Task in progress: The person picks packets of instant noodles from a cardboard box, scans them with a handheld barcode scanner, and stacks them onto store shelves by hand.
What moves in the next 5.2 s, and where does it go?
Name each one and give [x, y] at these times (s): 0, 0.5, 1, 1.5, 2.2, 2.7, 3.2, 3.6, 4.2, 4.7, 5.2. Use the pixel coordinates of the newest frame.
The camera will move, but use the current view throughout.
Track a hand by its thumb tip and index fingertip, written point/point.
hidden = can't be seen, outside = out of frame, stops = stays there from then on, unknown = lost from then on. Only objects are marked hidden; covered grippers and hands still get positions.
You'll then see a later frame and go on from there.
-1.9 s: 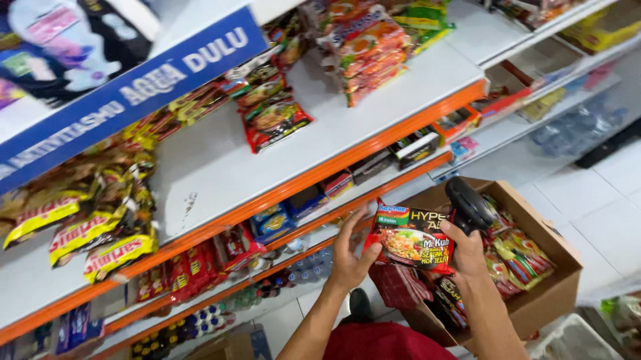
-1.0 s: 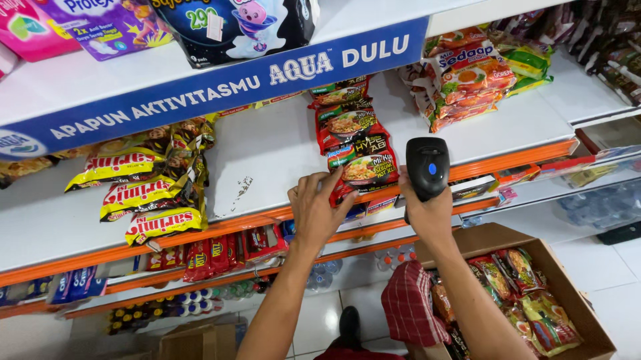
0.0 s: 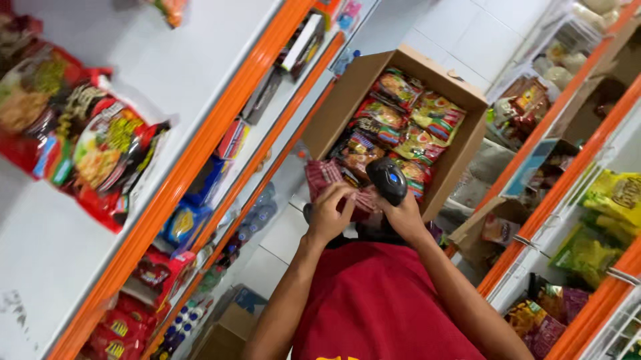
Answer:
black handheld barcode scanner: [388, 182] [452, 185] [450, 177] [459, 157] [480, 156] [475, 155] [483, 156] [420, 185] [405, 187] [380, 159] [307, 160]
red and black noodle packet: [413, 174] [413, 174] [409, 161] [412, 154] [418, 150] [415, 149] [418, 150] [387, 125] [369, 135] [335, 180] [264, 216]
left hand: [354, 195]/[354, 189] [402, 171]/[385, 156] [400, 161]/[391, 157] [395, 153]/[394, 121] [410, 168]/[403, 140] [402, 156]/[401, 144] [404, 163]/[400, 141] [381, 145]/[370, 122] [361, 154]/[350, 133] [341, 203]/[313, 186] [281, 244]/[260, 241]
right hand: [374, 196]/[374, 190] [444, 183]/[439, 179] [442, 176]/[436, 176] [440, 164]/[443, 153] [446, 164]/[458, 158] [438, 169]/[453, 157] [452, 168]/[461, 158] [407, 202]/[413, 199] [391, 205]/[393, 199] [359, 181]/[362, 167] [288, 183]/[274, 166]

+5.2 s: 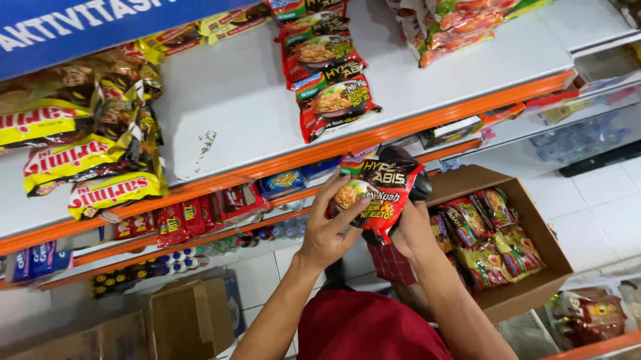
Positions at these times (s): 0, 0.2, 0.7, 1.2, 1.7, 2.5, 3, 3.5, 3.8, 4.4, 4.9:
black handheld barcode scanner: [418, 185] [412, 167] [395, 119] [357, 82] [362, 85] [482, 233] [429, 221] [458, 203] [475, 200] [486, 218] [452, 222]
red and black noodle packet: [375, 193] [347, 174] [326, 125] [311, 84] [309, 70] stops
red and black noodle packet: [467, 220] [467, 220] [467, 220] [467, 220] [467, 220] [467, 220] [467, 220] [467, 220] [458, 201] [452, 240] [405, 227]
left hand: [366, 222]/[371, 201] [337, 201]/[348, 185] [315, 158]/[312, 139] [313, 113]/[305, 96] [319, 119]/[311, 99] [414, 234]/[403, 205] [410, 230]/[401, 205] [405, 229]/[396, 205] [408, 231]/[398, 207] [445, 236]/[432, 222] [398, 228]/[387, 214]
right hand: [393, 190]/[388, 175] [400, 177]/[397, 160] [363, 131]/[373, 128] [350, 101]/[365, 85] [366, 105]/[375, 89] [476, 247]/[483, 239] [431, 233]/[441, 217] [455, 218]/[472, 203] [467, 222]/[473, 211] [479, 228]/[474, 219] [434, 240]/[438, 222]

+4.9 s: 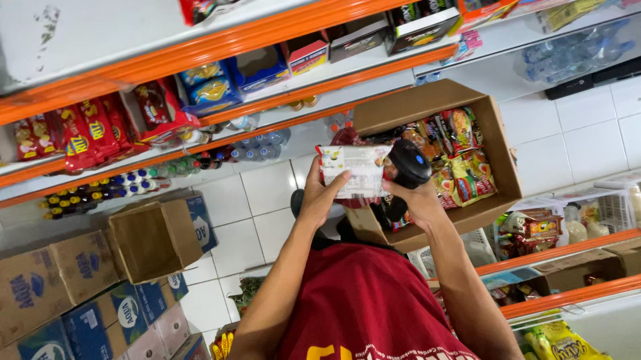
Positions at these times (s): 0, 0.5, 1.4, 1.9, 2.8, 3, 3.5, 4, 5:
black handheld barcode scanner: [408, 168] [372, 160] [302, 168] [298, 172] [269, 196] [276, 186] [314, 99] outside [332, 1]
red and black noodle packet: [354, 170] [286, 168] [216, 185] [215, 183] [217, 160] [216, 163] [233, 92] outside outside
left hand: [346, 171]/[337, 154] [294, 175]/[284, 153] [225, 188]/[222, 163] [222, 192]/[217, 163] [223, 179]/[207, 152] [233, 193]/[199, 152] [221, 145]/[213, 123] [227, 42]/outside [206, 33]/outside
right hand: [385, 187]/[393, 167] [344, 170]/[353, 167] [276, 183]/[288, 169] [271, 184]/[283, 171] [250, 205]/[265, 187] [244, 197]/[267, 163] [290, 100]/[283, 78] [264, 18]/[292, 7] [298, 16]/[332, 5]

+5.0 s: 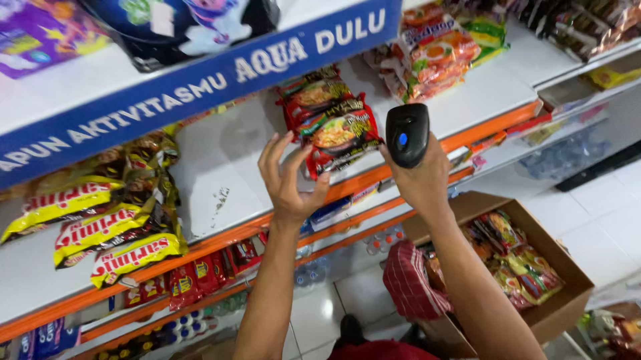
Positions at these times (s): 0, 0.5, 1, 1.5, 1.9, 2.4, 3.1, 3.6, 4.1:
black handheld barcode scanner: [407, 135] [519, 233] [515, 250] [506, 232] [532, 236] [540, 236] [506, 231] [474, 226] [371, 292]
red and black noodle packet: [498, 231] [498, 231] [498, 231] [498, 231] [502, 243] [473, 242] [445, 237] [396, 235] [319, 238]
left hand: [331, 172]/[309, 148] [430, 269]/[417, 241] [430, 277]/[420, 251] [429, 279]/[421, 253] [489, 280]/[470, 241] [474, 245]/[454, 232] [433, 245]/[424, 237] [385, 254]/[384, 241] [314, 261]/[313, 245]
right hand: [385, 148]/[405, 137] [496, 237]/[499, 231] [505, 255]/[502, 248] [499, 229]/[494, 232] [523, 243]/[515, 233] [526, 246]/[521, 237] [480, 246]/[488, 232] [447, 239]/[449, 227] [360, 313]/[363, 296]

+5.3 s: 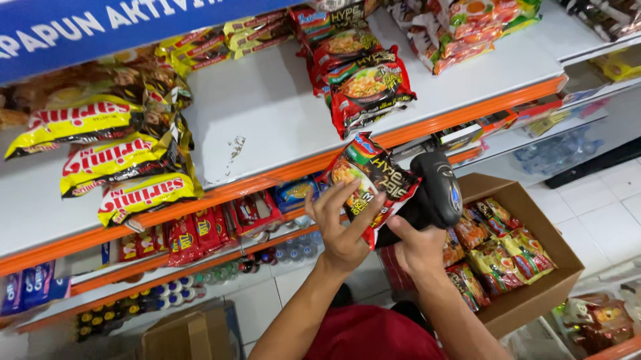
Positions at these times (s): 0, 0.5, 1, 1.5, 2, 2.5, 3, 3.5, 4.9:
black handheld barcode scanner: [437, 192] [438, 117] [441, 89] [408, 71] [405, 65] [446, 186] [494, 256] [483, 226] [484, 210]
red and black noodle packet: [369, 187] [379, 137] [367, 79] [352, 72] [347, 43] stops
left hand: [371, 211]/[381, 195] [371, 172]/[365, 135] [364, 111]/[345, 77] [344, 99]/[342, 80] [346, 93]/[330, 66] [394, 200]/[392, 195] [448, 269]/[443, 247] [448, 262]/[443, 248] [448, 251]/[445, 240]
right hand: [389, 221]/[413, 179] [412, 133]/[413, 118] [397, 107]/[411, 82] [401, 83]/[418, 68] [398, 79]/[411, 48] [430, 189]/[442, 170] [489, 271]/[501, 264] [481, 241]/[492, 232] [496, 226]/[496, 207]

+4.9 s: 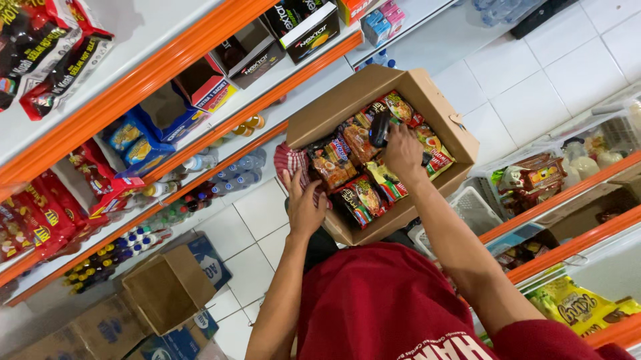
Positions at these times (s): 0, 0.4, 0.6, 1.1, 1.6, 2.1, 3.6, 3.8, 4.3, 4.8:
black handheld barcode scanner: [381, 130] [387, 126] [391, 128] [387, 157] [370, 158] [336, 158] [238, 191] [217, 170] [115, 84] [39, 14]
red and black noodle packet: [398, 110] [398, 110] [397, 114] [348, 187] [322, 181] [280, 182] [172, 201] [149, 180] [24, 83] [4, 35]
left hand: [324, 194]/[320, 183] [325, 196]/[321, 183] [325, 195]/[320, 181] [347, 200]/[339, 172] [311, 186]/[304, 173] [262, 196]/[257, 174] [140, 268]/[102, 240] [123, 244]/[73, 226] [3, 173]/outside outside
right hand: [393, 147]/[394, 123] [396, 145]/[402, 125] [391, 147]/[400, 125] [378, 177]/[374, 162] [353, 180]/[358, 159] [315, 182]/[323, 158] [223, 214]/[220, 177] [197, 180]/[195, 156] [82, 123]/[95, 79] [29, 61]/[43, 28]

